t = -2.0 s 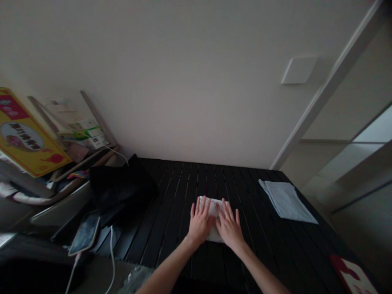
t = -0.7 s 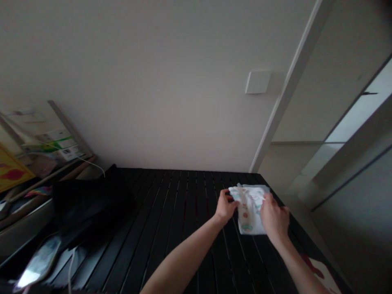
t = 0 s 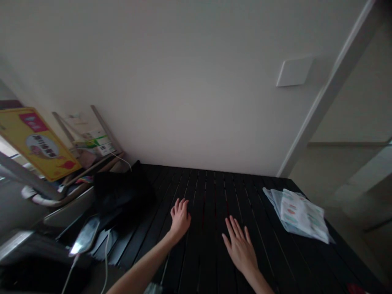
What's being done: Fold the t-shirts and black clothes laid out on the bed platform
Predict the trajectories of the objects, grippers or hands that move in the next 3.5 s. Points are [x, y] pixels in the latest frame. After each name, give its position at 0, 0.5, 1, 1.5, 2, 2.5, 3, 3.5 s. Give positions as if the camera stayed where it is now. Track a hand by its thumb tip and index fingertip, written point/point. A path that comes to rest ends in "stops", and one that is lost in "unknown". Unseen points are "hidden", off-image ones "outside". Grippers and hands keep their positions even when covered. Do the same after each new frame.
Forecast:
black SUNDAY FUNDAY t-shirt: [132, 196] [131, 197] [177, 230] [193, 241] [193, 270] [194, 270] [201, 265] [203, 214]
left hand: [186, 215]/[189, 201] [139, 196]/[141, 191] [177, 196]/[179, 198] [185, 273]/[198, 243] [175, 260]/[184, 258] [167, 235]/[172, 232] [157, 256]/[166, 249] [185, 190]/[190, 182]
right hand: [223, 236]/[226, 220] [223, 237]/[226, 219] [223, 236]/[226, 220] [224, 239]/[226, 220] [208, 262]/[202, 251] [215, 247]/[215, 250] [232, 267]/[227, 261] [213, 195]/[214, 184]

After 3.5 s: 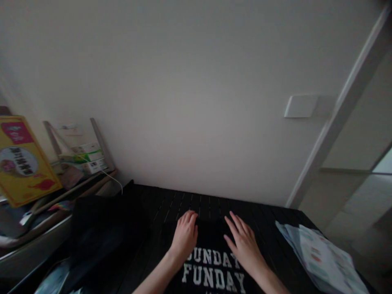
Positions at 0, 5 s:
black SUNDAY FUNDAY t-shirt: [213, 260] outside
left hand: [192, 226]/[197, 215] outside
right hand: [227, 233]/[226, 217] outside

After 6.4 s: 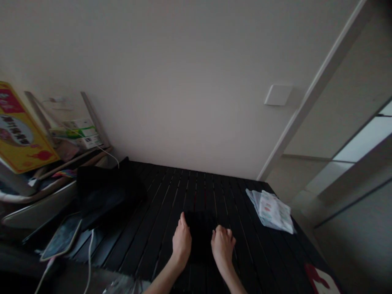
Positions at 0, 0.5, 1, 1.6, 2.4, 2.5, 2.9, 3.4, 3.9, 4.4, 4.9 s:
black SUNDAY FUNDAY t-shirt: [201, 237] [256, 217] [277, 206] [277, 212] stops
black t-shirt with small chest logo: [110, 191] [110, 191] [110, 191] [110, 191] [110, 191] [110, 191] [127, 210] [138, 224] [139, 221] [174, 223] [178, 216]
left hand: [185, 229]/[184, 213] [249, 213]/[248, 198] [260, 223]/[254, 200] [184, 223]/[188, 211] [125, 204]/[129, 196] [124, 202]/[128, 194] [131, 195]/[134, 190] [155, 184]/[148, 192] [149, 206]/[151, 205] [208, 259]/[212, 258] [155, 261]/[166, 256]
right hand: [219, 232]/[217, 231] [276, 213]/[274, 213] [277, 212]/[275, 203] [205, 232]/[207, 218] [197, 235]/[201, 219] [197, 235]/[201, 220] [201, 232]/[207, 220] [201, 232]/[207, 221] [202, 232]/[207, 221] [228, 233]/[227, 223] [174, 244]/[170, 227]

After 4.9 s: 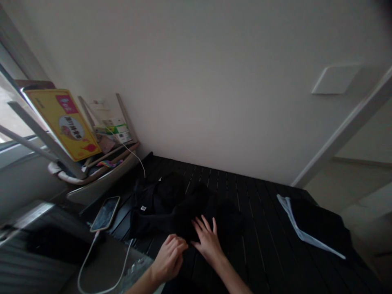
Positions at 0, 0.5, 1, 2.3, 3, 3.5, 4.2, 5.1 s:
black t-shirt with small chest logo: [199, 212] [225, 211] [224, 220] [212, 237] [227, 236] [225, 235] [231, 203] [220, 220]
plain black garment: [156, 200] [155, 205] [143, 187] [139, 186] stops
left hand: [179, 252]/[189, 250] [179, 218]/[183, 204] [154, 202]/[162, 192] [221, 214]/[223, 215] [214, 224]/[215, 212] [184, 190]/[186, 190] [191, 188]/[195, 180] [194, 198]/[195, 197]
right hand: [195, 239]/[192, 221] [259, 217]/[261, 211] [255, 259]/[243, 230] [220, 227]/[220, 223] [261, 223]/[261, 223] [264, 226]/[268, 228] [246, 208]/[245, 197] [207, 265]/[201, 257]

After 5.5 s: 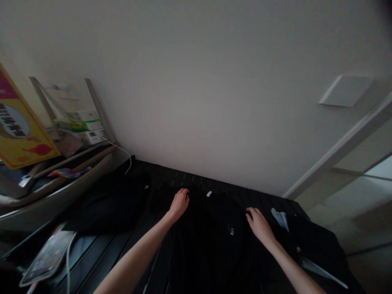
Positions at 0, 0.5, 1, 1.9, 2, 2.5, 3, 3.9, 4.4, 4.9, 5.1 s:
black t-shirt with small chest logo: [211, 241] [210, 240] [211, 234] [210, 253] [210, 255] [209, 258] [207, 255] [207, 255] [206, 247] [207, 245] [210, 245]
left hand: [186, 196]/[189, 193] [181, 185]/[181, 184] [200, 202]/[201, 192] [182, 270]/[187, 246] [172, 281]/[180, 252] [155, 282]/[163, 259] [153, 277]/[154, 253] [163, 194]/[158, 186] [167, 185]/[166, 184] [167, 173]/[166, 172] [192, 177]/[192, 175]
right hand: [250, 214]/[246, 210] [250, 203]/[250, 205] [228, 203]/[232, 193] outside/[240, 264] outside/[250, 278] outside outside [235, 276]/[242, 255] stops

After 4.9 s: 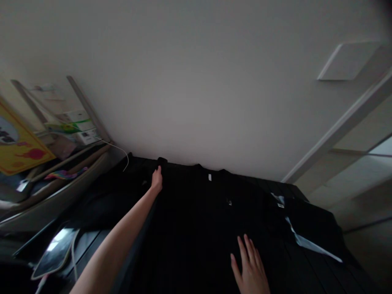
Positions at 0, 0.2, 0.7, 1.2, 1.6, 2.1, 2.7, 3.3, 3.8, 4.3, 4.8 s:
black t-shirt with small chest logo: [205, 233] [208, 233] [217, 232] [214, 239] [213, 253] [214, 251] [215, 248] [217, 242] [218, 242] [223, 239] [224, 239]
left hand: [163, 168]/[162, 167] [187, 170]/[188, 168] [210, 201]/[210, 189] [170, 237]/[175, 230] outside/[146, 282] unknown
right hand: [232, 258]/[239, 238] [232, 258]/[238, 238] [232, 256]/[239, 238] [233, 258]/[240, 240] [235, 260]/[240, 241] [236, 260]/[241, 242] [226, 235]/[231, 221] [211, 196]/[216, 186] [227, 202]/[232, 194] [274, 209]/[286, 206] [269, 208]/[275, 205]

